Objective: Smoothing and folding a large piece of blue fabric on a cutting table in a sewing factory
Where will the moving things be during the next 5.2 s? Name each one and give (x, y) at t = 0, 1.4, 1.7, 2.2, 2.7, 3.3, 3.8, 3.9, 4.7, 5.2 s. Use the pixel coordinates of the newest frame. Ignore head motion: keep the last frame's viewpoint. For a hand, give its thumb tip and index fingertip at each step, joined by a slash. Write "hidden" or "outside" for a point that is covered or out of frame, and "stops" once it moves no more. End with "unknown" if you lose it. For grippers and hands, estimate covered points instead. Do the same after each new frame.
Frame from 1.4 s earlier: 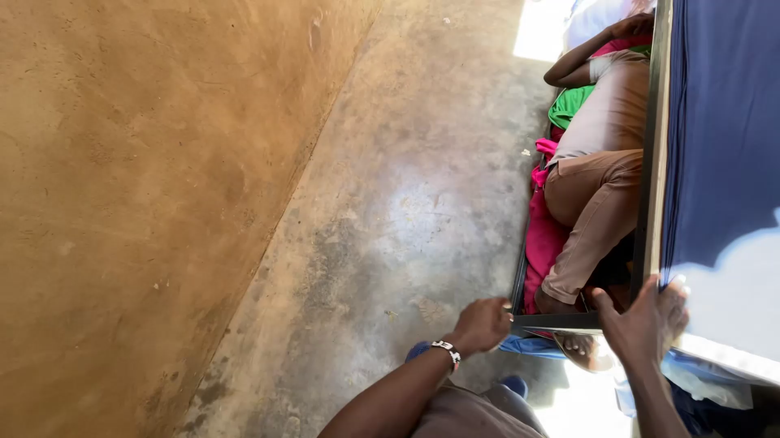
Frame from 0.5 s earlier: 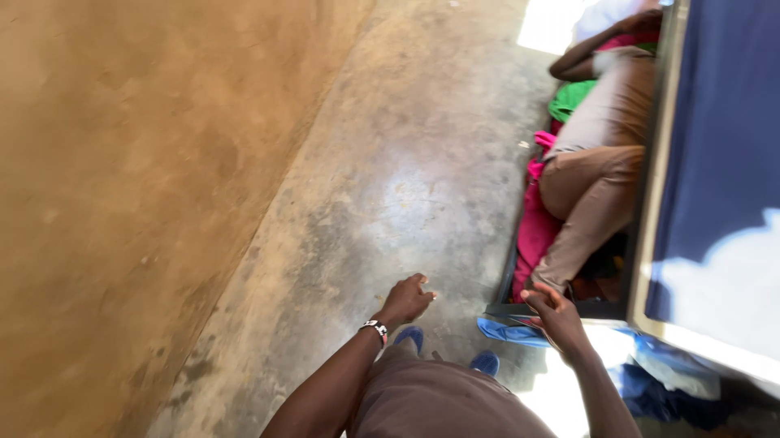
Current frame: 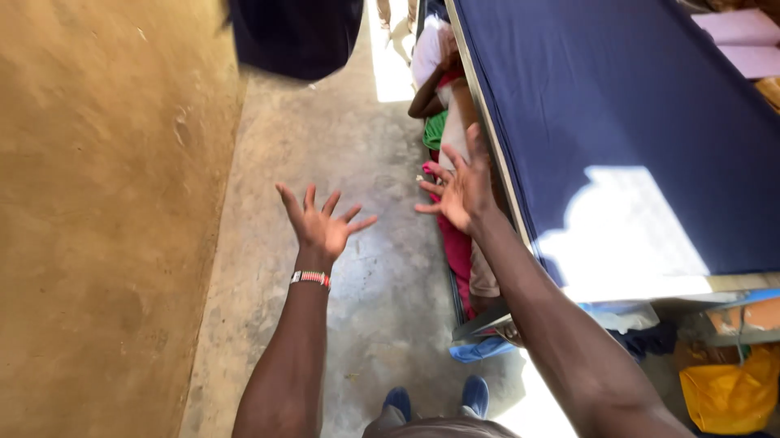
large navy blue fabric sheet: (296, 36) (403, 161) (395, 158) (399, 163) (419, 164) (399, 186) (386, 183) (386, 186) (424, 229) (405, 230)
left hand: (278, 178)/(312, 186) (400, 260)/(395, 258) (386, 265)/(395, 265) (415, 230)/(417, 221) (400, 270)/(391, 257) (400, 225)/(391, 237) (409, 243)/(413, 237) (401, 245)/(406, 236) (314, 280)/(284, 306) (434, 315)/(438, 317)
right hand: (474, 124)/(445, 146) (404, 267)/(394, 253) (402, 265)/(405, 255) (405, 202)/(415, 227) (459, 227)/(451, 239) (486, 245)/(470, 231) (453, 288)/(443, 275) (471, 293)/(463, 282) (575, 312)/(576, 312) (445, 328)/(451, 322)

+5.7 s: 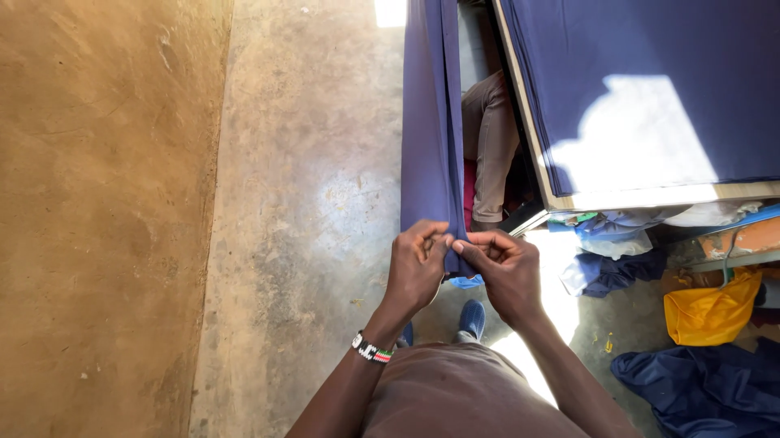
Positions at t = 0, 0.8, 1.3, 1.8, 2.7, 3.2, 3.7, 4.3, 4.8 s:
large navy blue fabric sheet: (431, 128) (400, 133) (392, 122) (396, 112) (448, 50) outside (368, 14) (622, 61) (757, 56)
left hand: (448, 236)/(450, 230) (421, 246)/(421, 262) (421, 252)/(420, 264) (426, 232)/(421, 242) outside unknown
right hand: (457, 245)/(464, 241) (424, 269)/(427, 256) (421, 264)/(419, 257) (423, 218)/(423, 224) (463, 155)/(444, 171) (414, 151)/(417, 141) (656, 125)/(654, 146) outside outside

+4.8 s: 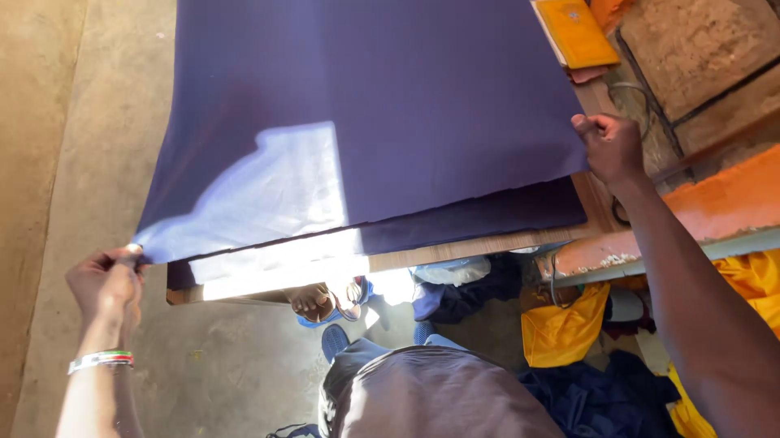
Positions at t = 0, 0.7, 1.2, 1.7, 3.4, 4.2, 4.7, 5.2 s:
large navy blue fabric sheet: (372, 116) (362, 130) (367, 130) (366, 134) (374, 141) (368, 144) (375, 139) (374, 131)
left hand: (134, 245)/(129, 254) (150, 259)/(154, 265) (163, 251)/(163, 258) (161, 260)/(164, 259) (165, 268)/(166, 265) (214, 232)/(209, 219) (422, 186)/(391, 151) (472, 214)/(439, 158)
right hand: (573, 118)/(578, 138) (544, 159)/(555, 166) (556, 169)/(568, 168) (557, 176)/(568, 179) (561, 179)/(574, 182) (564, 184)/(575, 185) (572, 197)/(576, 192) (573, 205)/(575, 195)

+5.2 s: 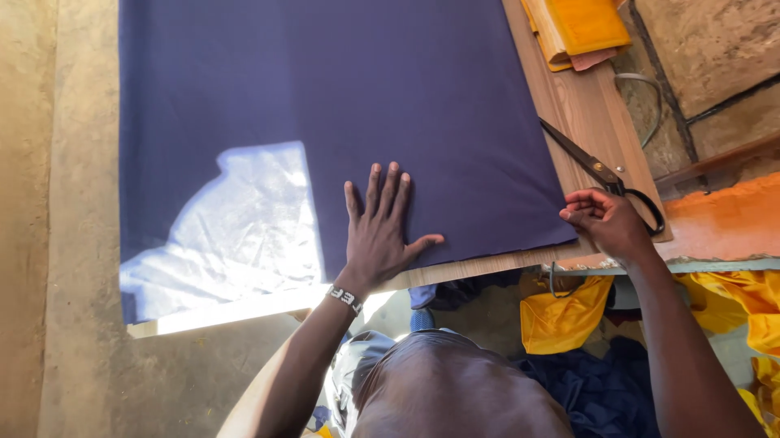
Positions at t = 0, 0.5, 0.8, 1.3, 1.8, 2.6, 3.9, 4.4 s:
large navy blue fabric sheet: (335, 140) (324, 117) (330, 126) (321, 147) (327, 129) (315, 150) (331, 135) (319, 122)
left hand: (440, 238)/(405, 174) (443, 242)/(409, 178) (443, 243)/(407, 181) (205, 246)/(133, 249) (182, 280)/(128, 284) (132, 327)/(99, 326) (176, 263)/(121, 271) (173, 261)/(120, 267)
right hand: (562, 216)/(565, 204) (553, 200)/(564, 173) (476, 200)/(498, 152) (479, 198)/(508, 157) (481, 199)/(512, 159) (476, 206)/(507, 164) (488, 202)/(515, 158) (492, 202)/(530, 157)

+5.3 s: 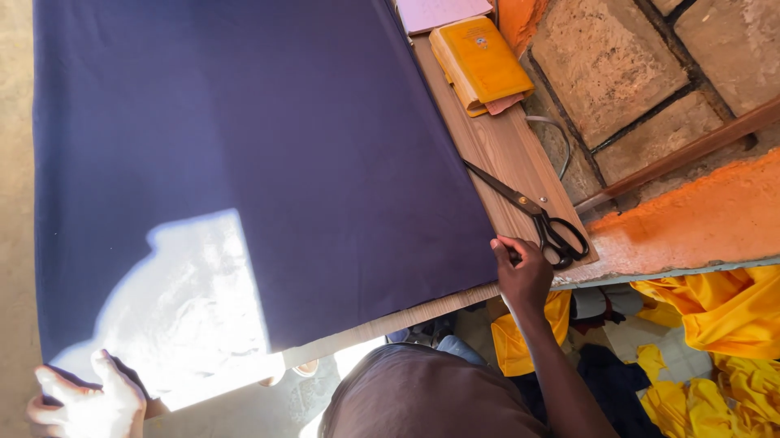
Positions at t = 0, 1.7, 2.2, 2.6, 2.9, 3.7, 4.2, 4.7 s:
large navy blue fabric sheet: (244, 170) (371, 111) (263, 84) (230, 86) (229, 54) outside (226, 29) (267, 59)
right hand: (496, 241)/(498, 240) (526, 237)/(540, 221) (419, 227)/(442, 176) (415, 228)/(436, 176) (413, 229)/(438, 180) (355, 45)/(370, 5) (358, 47)/(373, 9) (420, 162)/(443, 127)

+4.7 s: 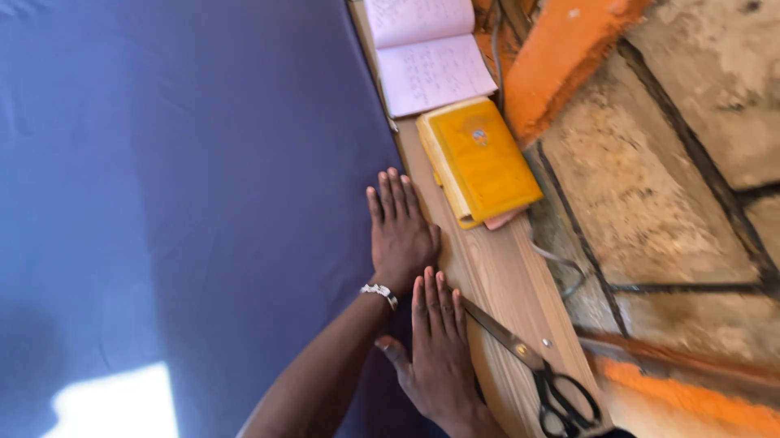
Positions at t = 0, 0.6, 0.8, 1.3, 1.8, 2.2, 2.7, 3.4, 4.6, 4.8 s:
large navy blue fabric sheet: (183, 195) (191, 234) (216, 237) (191, 292) (217, 311) (201, 333) (191, 333) (182, 329) (171, 390) (172, 379)
left hand: (432, 224)/(406, 178) (430, 224)/(403, 178) (429, 224)/(403, 179) (221, 319)/(190, 303) outside outside outside outside outside outside
right hand: (382, 337)/(417, 278) (423, 422)/(458, 368) (478, 435)/(490, 422) (484, 417)/(490, 412) (492, 381)/(507, 394) (491, 396)/(508, 404) (474, 408)/(497, 412) outside (294, 345)/(330, 281) (301, 342)/(331, 281)

